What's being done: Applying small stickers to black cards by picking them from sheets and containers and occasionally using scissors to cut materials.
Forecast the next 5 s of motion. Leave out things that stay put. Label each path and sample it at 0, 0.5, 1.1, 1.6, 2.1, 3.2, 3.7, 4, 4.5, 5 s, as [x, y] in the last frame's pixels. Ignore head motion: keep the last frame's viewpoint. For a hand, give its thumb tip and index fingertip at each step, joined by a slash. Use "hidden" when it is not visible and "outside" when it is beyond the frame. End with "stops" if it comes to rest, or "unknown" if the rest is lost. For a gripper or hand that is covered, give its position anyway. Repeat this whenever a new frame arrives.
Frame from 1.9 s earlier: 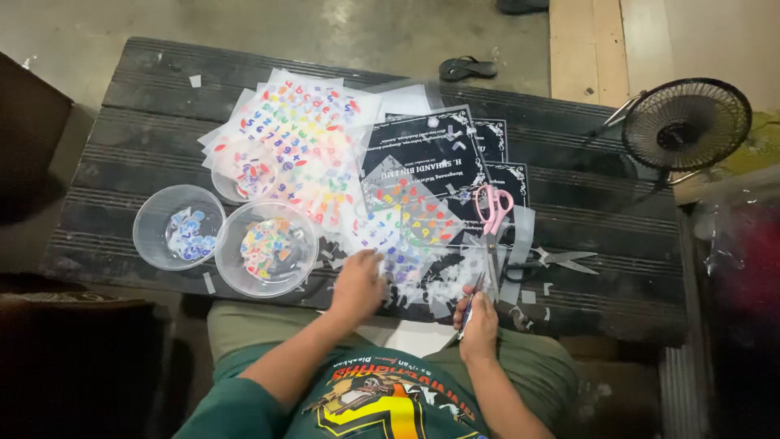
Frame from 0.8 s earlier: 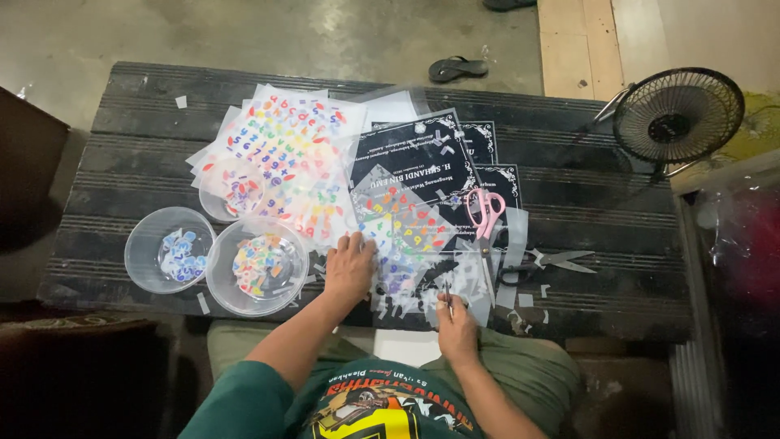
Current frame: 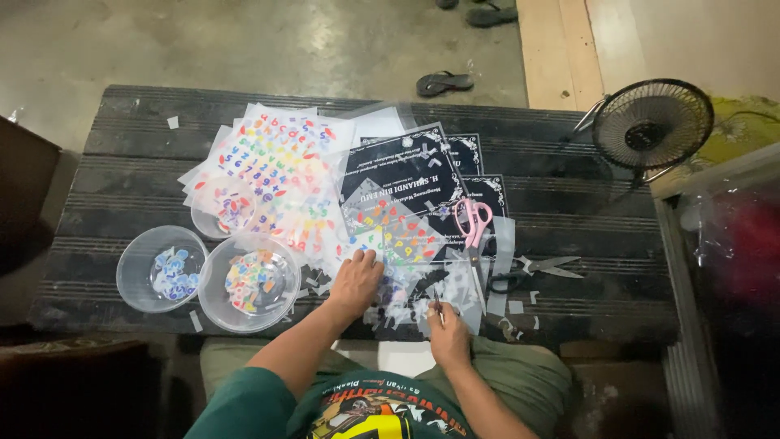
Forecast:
small thread snips: [438, 305] [436, 308] [432, 302] [430, 305] [412, 285] [394, 285] [418, 276] [419, 282] [406, 301] [444, 294]
translucent sticker sheet with blue numbers: [380, 256] [365, 252] [365, 259] [365, 259] [365, 259] [365, 259] [365, 259] [363, 267] stops
left hand: [374, 276]/[376, 272] [378, 284]/[385, 272] [389, 306]/[387, 269] [376, 300]/[368, 266] [379, 317]/[371, 280] [383, 315]/[368, 278] [378, 317]/[366, 273] [380, 297]/[365, 262] [390, 281]/[403, 275] [385, 283]/[384, 294]
right hand: [431, 311]/[431, 308] [429, 310]/[428, 306] [425, 305]/[426, 307] [429, 307]/[431, 310] [412, 294]/[411, 282] [404, 298]/[406, 292] [413, 282]/[414, 285] [415, 285]/[417, 287] [411, 299]/[405, 294] [431, 305]/[428, 302]

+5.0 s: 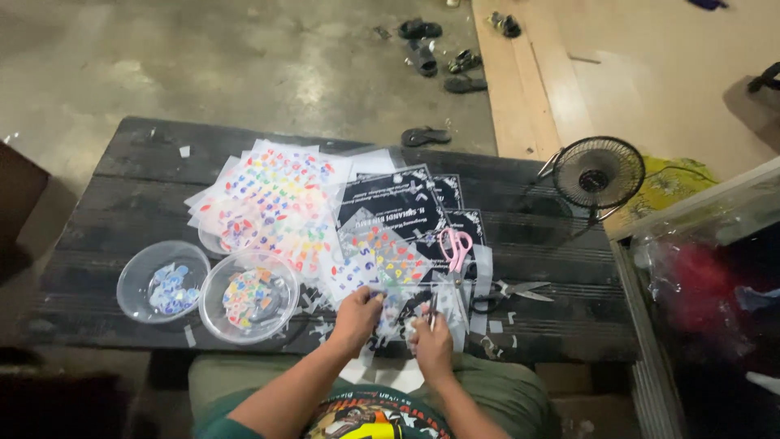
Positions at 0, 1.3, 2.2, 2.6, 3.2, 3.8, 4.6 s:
small thread snips: [433, 312] [427, 308] [432, 311] [422, 324] [417, 334] [405, 331] [410, 336]
small sticker cutout with blue plus sign: hidden hidden hidden hidden [393, 312] [397, 311] [399, 328]
left hand: [381, 297]/[379, 307] [389, 338]/[387, 334] [373, 299]/[372, 305] [398, 332]/[395, 321] [384, 309]/[378, 319] [386, 310]/[384, 317] [388, 321]/[379, 332]
right hand: [420, 322]/[418, 320] [409, 315]/[413, 303] [411, 325]/[414, 315] [410, 325]/[411, 315] [417, 334]/[406, 330] [410, 335]/[394, 340] [415, 338]/[402, 349]

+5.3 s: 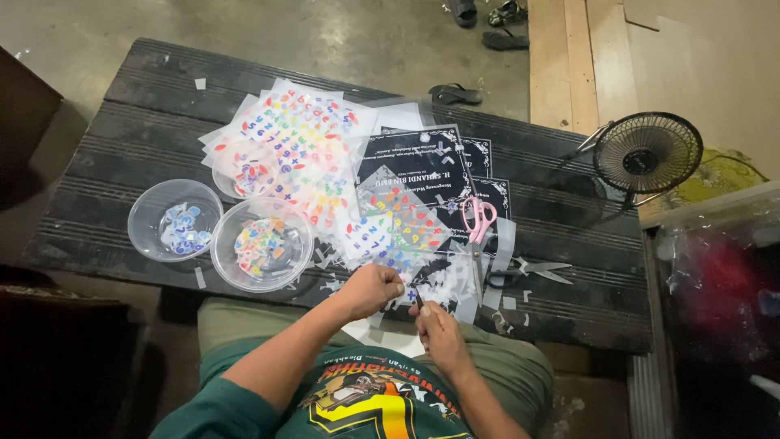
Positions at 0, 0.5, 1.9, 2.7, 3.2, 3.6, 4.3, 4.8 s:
small sticker cutout with blue plus sign: [411, 294] [409, 295] [419, 292] [418, 279] [421, 280] stops
left hand: [402, 288]/[387, 297] [400, 286]/[382, 292] [408, 286]/[401, 297] [408, 275]/[399, 287] stops

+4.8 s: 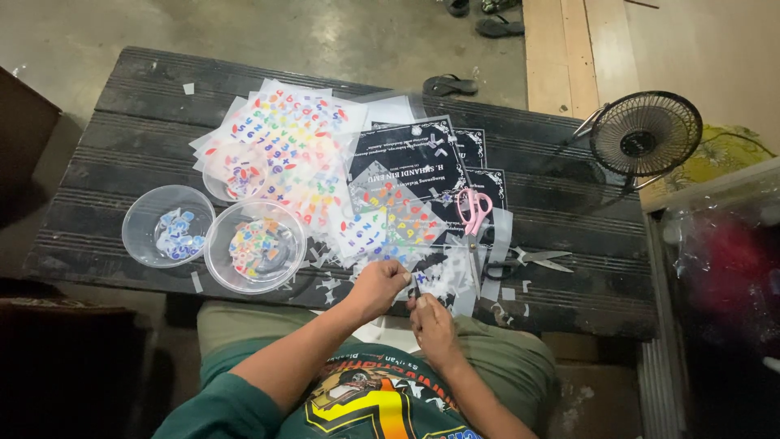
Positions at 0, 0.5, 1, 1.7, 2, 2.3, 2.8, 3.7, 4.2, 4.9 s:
small thread snips: [417, 291] [417, 291] [417, 290] [417, 288] [418, 288] [429, 289] [431, 289] [431, 273] [435, 273] [419, 293]
left hand: [408, 274]/[398, 287] [408, 275]/[400, 287] [410, 276]/[400, 287] [420, 273]/[417, 275] [421, 261]/[414, 268] [411, 243]/[405, 252] [372, 218]/[373, 222] [403, 253]/[401, 257] [410, 262]/[409, 268] [403, 258]/[397, 264]
right hand: [420, 298]/[410, 312] [421, 298]/[410, 312] [421, 297]/[412, 311] [421, 288]/[415, 311] [419, 292]/[420, 311] [430, 290]/[416, 298] [434, 296]/[422, 300] [415, 275]/[420, 265] [415, 276]/[422, 271] [422, 291]/[411, 301]

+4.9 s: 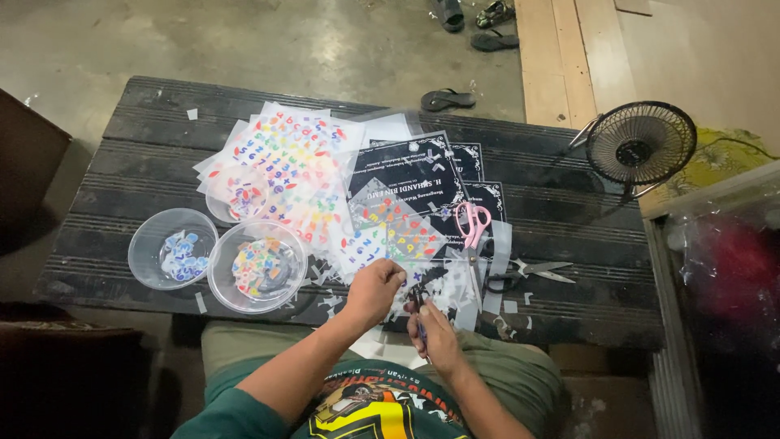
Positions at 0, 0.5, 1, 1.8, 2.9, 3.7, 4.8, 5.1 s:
small thread snips: [419, 310] [419, 315] [420, 315] [419, 303] [434, 302] [440, 305] [418, 304] [424, 305]
translucent sticker sheet with blue numbers: [364, 249] [364, 249] [364, 249] [364, 249] [379, 260] [372, 254] [363, 257] [363, 257]
small sticker strip with blue symbols: [408, 287] [413, 293] [415, 296] [421, 296] hidden hidden hidden hidden
left hand: [402, 275]/[397, 281] [406, 287]/[405, 294] [407, 290]/[405, 297] [408, 291]/[406, 300] [356, 262]/[354, 249] [382, 264]/[381, 262] [412, 287]/[410, 287] [413, 284]/[410, 289]
right hand: [422, 308]/[412, 317] [422, 307]/[413, 322] [421, 306]/[413, 328] [418, 307]/[420, 328] [437, 306]/[425, 309] [443, 308]/[431, 308] [421, 312]/[413, 326] [428, 309]/[419, 330]

